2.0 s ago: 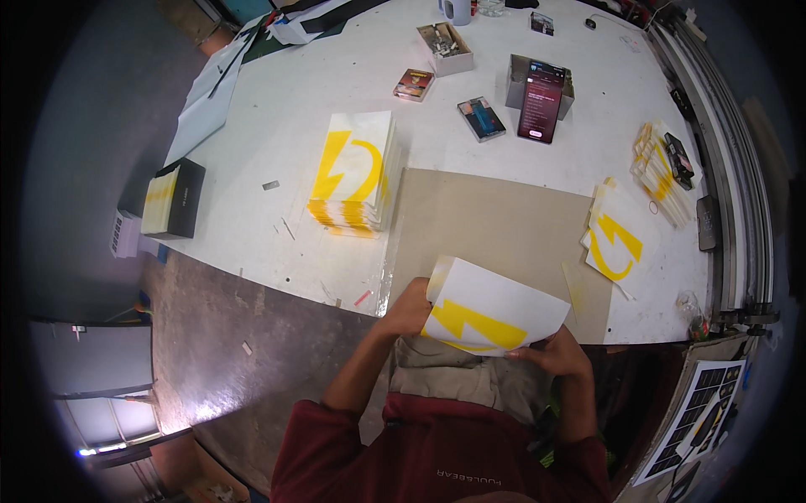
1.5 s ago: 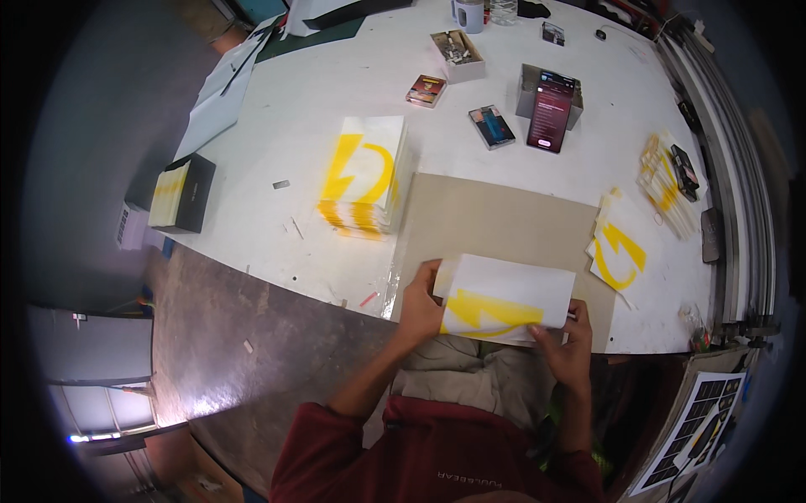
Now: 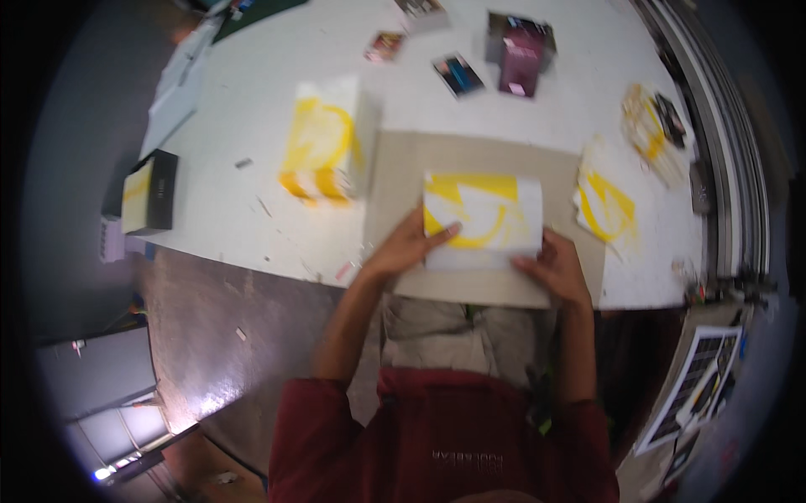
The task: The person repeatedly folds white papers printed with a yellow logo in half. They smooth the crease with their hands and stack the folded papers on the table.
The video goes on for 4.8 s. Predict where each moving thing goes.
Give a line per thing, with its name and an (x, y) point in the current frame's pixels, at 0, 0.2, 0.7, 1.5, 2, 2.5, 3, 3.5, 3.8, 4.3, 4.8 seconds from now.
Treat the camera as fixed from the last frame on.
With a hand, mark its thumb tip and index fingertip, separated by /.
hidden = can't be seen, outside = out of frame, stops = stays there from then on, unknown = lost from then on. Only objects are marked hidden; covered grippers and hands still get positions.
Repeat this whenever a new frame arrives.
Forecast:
white paper with yellow logo: (482, 220) (476, 216) (476, 214) (475, 221) (480, 219) (464, 204) (455, 178) (479, 231) (476, 217) stops
left hand: (459, 228)/(451, 195) (458, 244)/(439, 193) (479, 277)/(482, 247) (484, 299)/(478, 255) (456, 300)/(440, 247) (473, 282)/(460, 247) (475, 253)/(470, 221) (469, 270)/(474, 252) (469, 266)/(477, 240) (468, 260)/(478, 232) (446, 267)/(459, 179)
right hand: (515, 259)/(516, 232) (511, 241)/(518, 231) (533, 247)/(550, 226) (505, 286)/(511, 265) (476, 292)/(482, 264) (517, 291)/(527, 270) (498, 257)/(504, 233) (486, 292)/(494, 269) (527, 224)/(547, 191) (526, 225)/(537, 202) (502, 267)/(515, 190)

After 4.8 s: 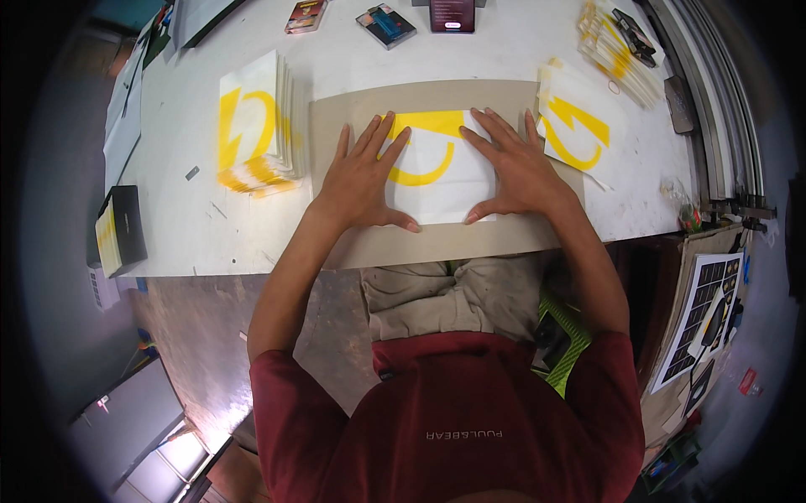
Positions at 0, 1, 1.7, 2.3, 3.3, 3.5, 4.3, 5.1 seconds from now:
white paper with yellow logo: (437, 167) (432, 164) (434, 178) (433, 186) stops
left hand: (411, 227)/(405, 131) (419, 211)/(421, 174) (414, 227)/(422, 201) (429, 242)/(428, 214) (447, 250)/(431, 217) (447, 252)/(428, 213) (458, 242)/(444, 201) (466, 255)/(446, 213)
right hand: (471, 217)/(470, 131) (461, 210)/(457, 171) (472, 228)/(460, 203) (465, 240)/(459, 218) (467, 240)/(461, 220) (467, 239)/(462, 218) (459, 236)/(457, 203) (487, 220)/(494, 191)

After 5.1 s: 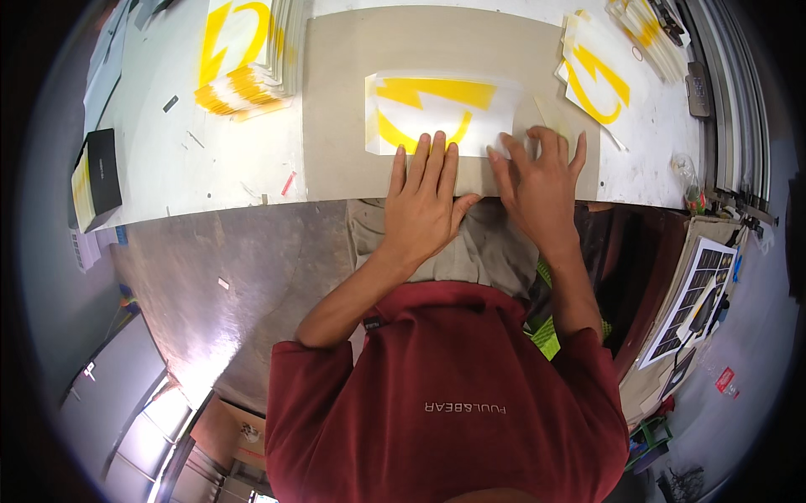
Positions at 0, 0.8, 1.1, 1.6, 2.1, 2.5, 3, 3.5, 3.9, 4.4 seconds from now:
white paper with yellow logo: (440, 116) (438, 117) (440, 117) (443, 122) (445, 115) (445, 115) (446, 116) (453, 122) (454, 125) (443, 94)
translucent yellowish plastic creasing tool: (547, 119) (547, 119) (547, 119) (547, 119) (559, 130) (471, 131) (522, 96) (432, 137) (428, 210) (457, 157)
left hand: (470, 196)/(452, 147) (441, 151)/(448, 126) (446, 148)/(442, 99) (441, 147)/(410, 64) (455, 150)/(404, 74) unknown
right hand: (497, 158)/(507, 128) (460, 89)/(461, 82) (458, 77)/(461, 78) (412, 127)/(428, 86) (555, 144)/(583, 141) (483, 161)/(485, 140) (533, 101)/(541, 81) (444, 164)/(440, 148) (454, 225)/(448, 218) (485, 176)/(482, 169)

